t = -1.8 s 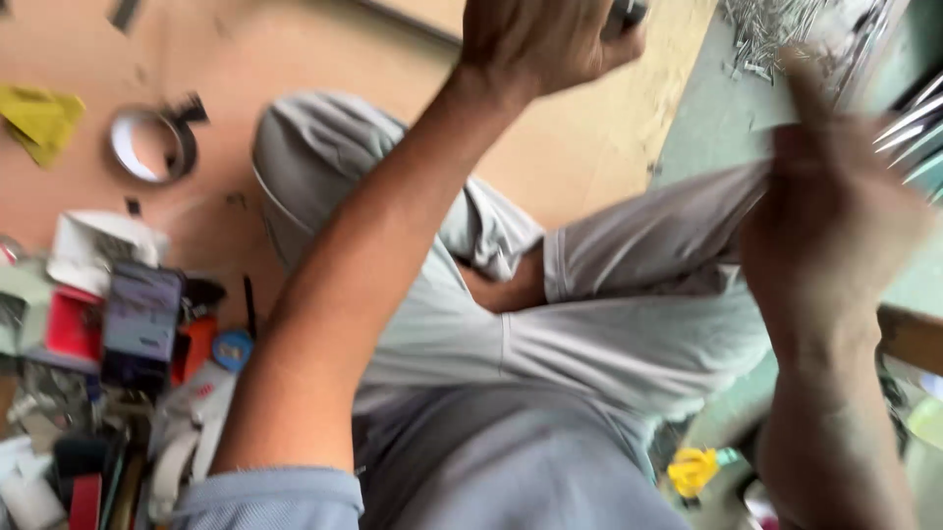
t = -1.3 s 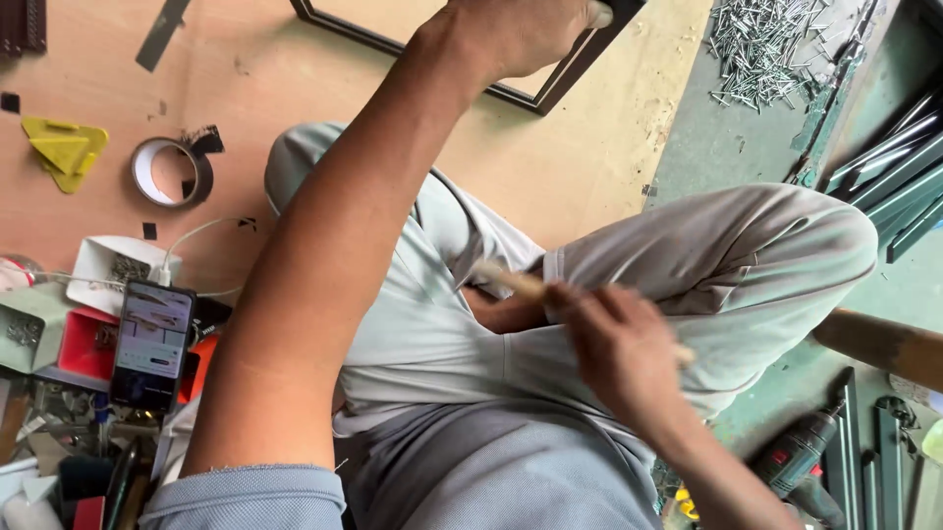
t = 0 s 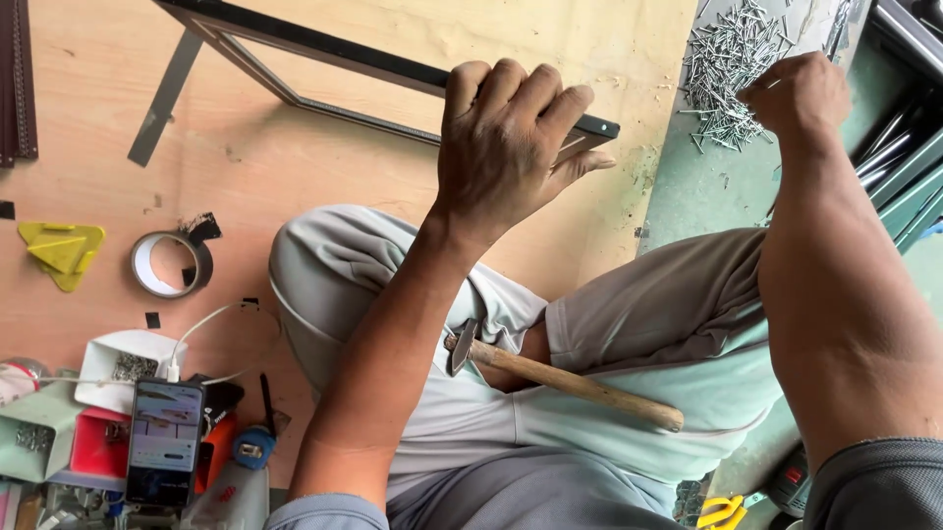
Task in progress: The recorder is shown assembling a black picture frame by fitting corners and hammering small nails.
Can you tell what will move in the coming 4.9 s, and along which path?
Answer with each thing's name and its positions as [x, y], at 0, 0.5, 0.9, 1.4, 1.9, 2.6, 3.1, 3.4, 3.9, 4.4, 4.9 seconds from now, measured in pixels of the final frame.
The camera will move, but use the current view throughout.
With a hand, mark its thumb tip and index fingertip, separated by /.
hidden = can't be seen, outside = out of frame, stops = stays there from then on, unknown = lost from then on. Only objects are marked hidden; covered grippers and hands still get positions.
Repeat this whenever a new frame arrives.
black picture frame: [390, 81] [385, 90] [387, 91] [394, 84] [393, 85] [391, 101] [400, 110] [405, 109] [403, 112] [405, 108] [402, 116]
wooden-handled hammer: [563, 380] [563, 380] [563, 380] [563, 380] [563, 380] [556, 385] [831, 246] [929, 250] [791, 209] [718, 200] [690, 279]
left hand: [617, 160]/[582, 98] [625, 148]/[558, 114] [618, 138]/[556, 106] [621, 126]/[556, 96] [621, 123]/[557, 99] [613, 143]/[544, 114] [617, 134]/[529, 129] [618, 126]/[540, 123] [627, 131]/[541, 134] [612, 121]/[555, 109] [604, 141]/[541, 104]
right hand: [738, 95]/[750, 89] outside [657, 88]/[673, 58] [628, 105]/[634, 112] [621, 104]/[617, 121] [577, 361]/[561, 319] [825, 334]/[799, 307] [907, 298]/[913, 235] [740, 261]/[743, 213] [741, 244]/[737, 197] [715, 320]/[705, 288]

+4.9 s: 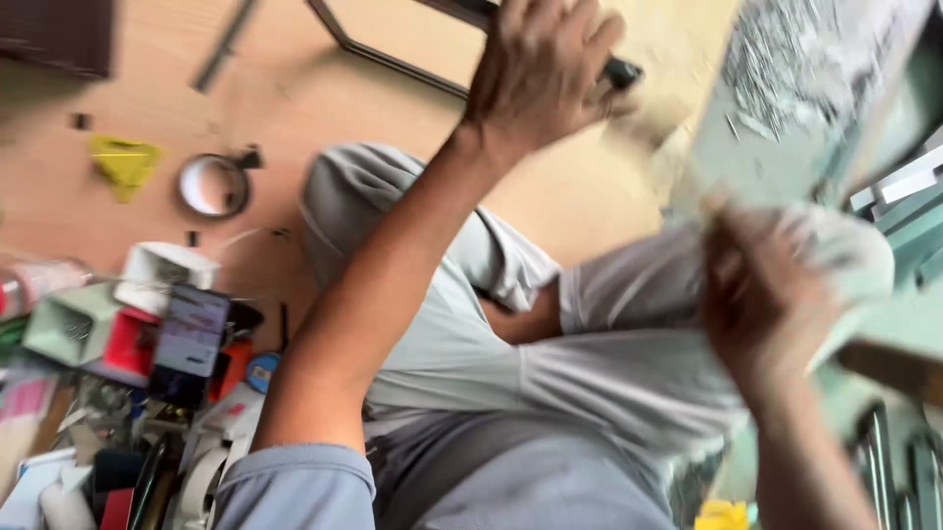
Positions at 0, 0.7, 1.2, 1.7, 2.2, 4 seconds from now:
black picture frame: [449, 37] [427, 5] outside outside outside outside
wooden-handled hammer: [707, 203] [566, 329] stops
right hand: [728, 252]/[721, 216] [699, 136]/[704, 107] [757, 100]/[778, 70] [765, 109]/[768, 98] [736, 113]/[769, 104] outside

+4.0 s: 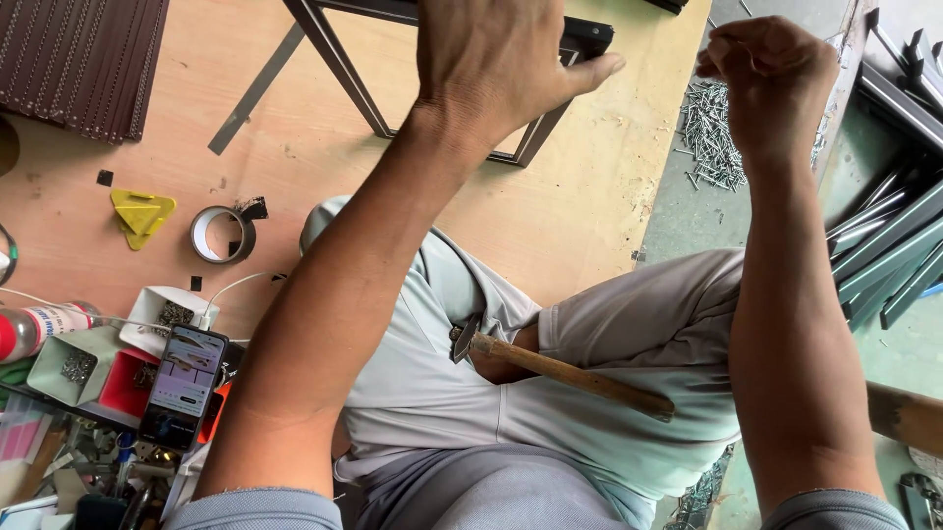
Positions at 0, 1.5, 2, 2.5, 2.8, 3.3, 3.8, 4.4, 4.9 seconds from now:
wooden-handled hammer: [560, 372] [560, 372] [560, 372] [669, 280] [833, 125] [790, 103] [752, 159] [701, 233] [539, 356]
left hand: [614, 62]/[534, 16] [605, 50]/[545, 54] unknown
right hand: [723, 41]/[714, 42] [650, 49]/[640, 52] [597, 291]/[589, 252] [691, 321]/[679, 297] [861, 190]/[870, 148] [909, 232]/[910, 225] [845, 173]/[853, 134] [721, 301]/[718, 265] [614, 308]/[602, 273]

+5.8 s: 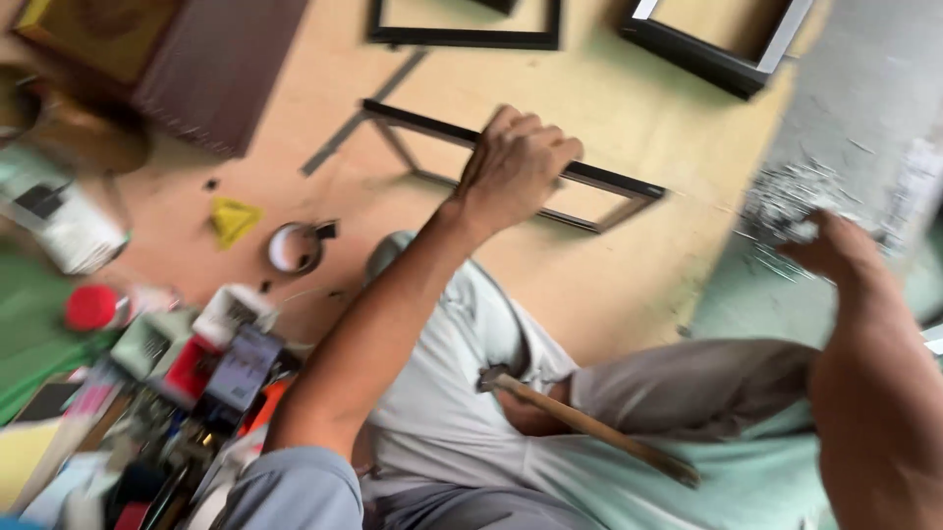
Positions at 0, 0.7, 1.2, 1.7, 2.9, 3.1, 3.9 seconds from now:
black picture frame: [508, 166] [457, 162] [462, 160] [493, 169] [495, 159] [490, 157] [517, 166]
left hand: [557, 163]/[567, 149] [548, 126]/[546, 70] [582, 152]/[573, 132] [677, 186]/[614, 177] [637, 186]/[620, 169] [645, 189]/[622, 166] [648, 230]/[608, 161]
right hand: [783, 245]/[809, 215] [786, 268]/[801, 262] [802, 211]/[809, 189] [738, 183]/[739, 170] [686, 178]/[692, 187] [677, 176]/[681, 185] [680, 178]/[683, 185]

